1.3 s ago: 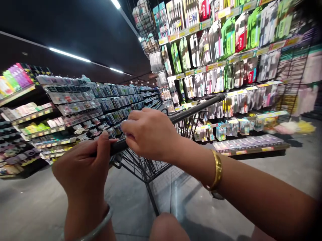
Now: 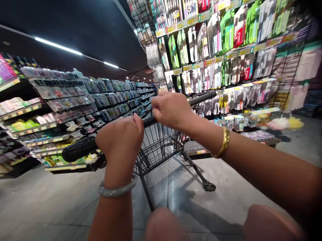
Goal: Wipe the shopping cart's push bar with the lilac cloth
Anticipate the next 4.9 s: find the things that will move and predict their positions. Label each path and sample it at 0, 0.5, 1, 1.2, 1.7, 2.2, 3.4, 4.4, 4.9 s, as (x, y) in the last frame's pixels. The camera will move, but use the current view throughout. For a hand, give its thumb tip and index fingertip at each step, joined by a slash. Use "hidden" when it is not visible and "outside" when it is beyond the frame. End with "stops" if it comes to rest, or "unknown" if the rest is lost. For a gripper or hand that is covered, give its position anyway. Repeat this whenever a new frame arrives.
lilac cloth: (153, 106) (157, 111) (171, 108) (188, 113) (178, 103) (180, 101) (204, 100) (162, 137) (150, 141)
left hand: (136, 116)/(130, 130) (134, 117)/(128, 131) (134, 118)/(128, 131) (135, 118)/(130, 132) (134, 118)/(130, 133) (131, 122)/(133, 131) (141, 120)/(137, 132) unknown
right hand: (161, 104)/(162, 108) (162, 111)/(160, 111) (173, 106)/(173, 105) (180, 109)/(179, 105) (169, 99)/(173, 96) (179, 105)/(177, 97) (201, 101)/(201, 95) (159, 139)/(155, 135) (147, 147)/(140, 144)

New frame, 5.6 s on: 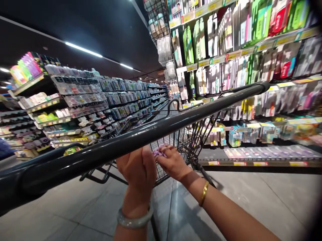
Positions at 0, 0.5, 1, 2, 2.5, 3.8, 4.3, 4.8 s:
lilac cloth: (160, 152) (175, 147) (181, 145) (192, 128) (202, 126) (203, 147) (186, 147) (182, 150)
black wire shopping cart: (158, 146) (163, 142) stops
left hand: (148, 149)/(155, 141) (168, 135)/(166, 128) (167, 131)/(165, 125) (161, 132)/(157, 131) (162, 134)/(157, 132) (163, 135)/(157, 132) (163, 136)/(157, 132) (163, 139)/(159, 132)
right hand: (159, 158)/(154, 156) (171, 154)/(168, 153) (181, 149)/(177, 145) (187, 134)/(185, 128) (197, 131)/(196, 126) (203, 135)/(203, 135) (186, 151)/(184, 147) (181, 154)/(179, 149)

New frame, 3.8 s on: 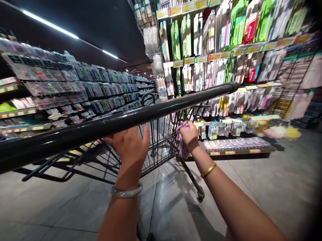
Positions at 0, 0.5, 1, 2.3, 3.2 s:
lilac cloth: (183, 137) (168, 138) (164, 140) (140, 153) (147, 154)
left hand: (144, 125)/(139, 123) (145, 126)/(139, 122) (144, 128)/(141, 122) (126, 134)/(131, 127) (131, 151)/(133, 144)
right hand: (182, 127)/(183, 126) (167, 142)/(166, 138) (163, 144)/(161, 140) (138, 162)/(133, 158) (148, 159)/(143, 158)

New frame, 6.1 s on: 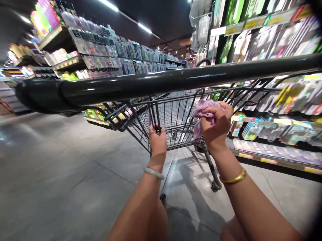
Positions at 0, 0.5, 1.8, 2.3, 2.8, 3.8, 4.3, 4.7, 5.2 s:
lilac cloth: (204, 114) (202, 117) hidden (244, 129) (219, 138) (214, 124) (187, 132) (191, 122) (181, 134)
black wire shopping cart: (175, 115) (174, 120) (195, 120) (206, 121) (203, 123) hidden (190, 114) (187, 116) (184, 117)
left hand: (163, 127)/(159, 126) (162, 133)/(158, 131) (203, 153)/(190, 137) (204, 153)/(192, 135) (196, 146)/(185, 133) unknown

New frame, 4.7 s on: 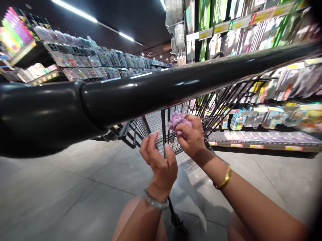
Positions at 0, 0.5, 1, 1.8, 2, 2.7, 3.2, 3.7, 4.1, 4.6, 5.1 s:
lilac cloth: (178, 123) (170, 135) (169, 149) (176, 135) (183, 130) (175, 127) (175, 133) (181, 128) (199, 112) (204, 118) (202, 124)
left hand: (168, 146)/(156, 131) (151, 135)/(158, 129) (152, 135)/(159, 132) (154, 135)/(159, 134) (158, 133)/(159, 135) stops
right hand: (178, 134)/(174, 131) (172, 140)/(168, 137) (171, 152)/(167, 152) (177, 139)/(174, 138) (183, 133)/(180, 131) (176, 134)/(172, 133) (178, 135)/(174, 134) (186, 131)/(182, 130) (201, 122)/(198, 121) (206, 121)/(204, 120) (206, 122)/(205, 121)

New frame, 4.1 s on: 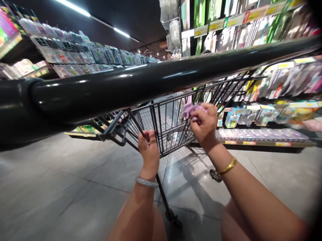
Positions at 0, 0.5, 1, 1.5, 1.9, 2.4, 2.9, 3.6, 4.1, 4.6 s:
lilac cloth: (192, 110) (197, 116) (195, 121) (180, 117) (189, 107) (188, 108) (185, 111) (194, 125) (190, 119) hidden
black wire shopping cart: (167, 117) (167, 117) (167, 118) (166, 118) (165, 120) (164, 120) (164, 121) (164, 122) (163, 122) (162, 124)
left hand: (151, 131)/(151, 134) (151, 131)/(151, 134) (151, 131)/(151, 134) (151, 131)/(152, 134) (152, 132)/(152, 135) (152, 133)/(152, 135) (151, 133)/(152, 135) (149, 132)/(151, 129) (152, 130)/(155, 128) (152, 133)/(146, 126)
right hand: (193, 120)/(190, 119) (199, 119)/(196, 118) (199, 120)/(198, 119) (184, 123)/(180, 122) (188, 116)/(182, 107) (185, 116)/(178, 106) (188, 115)/(185, 95) (196, 113)/(189, 92) unknown

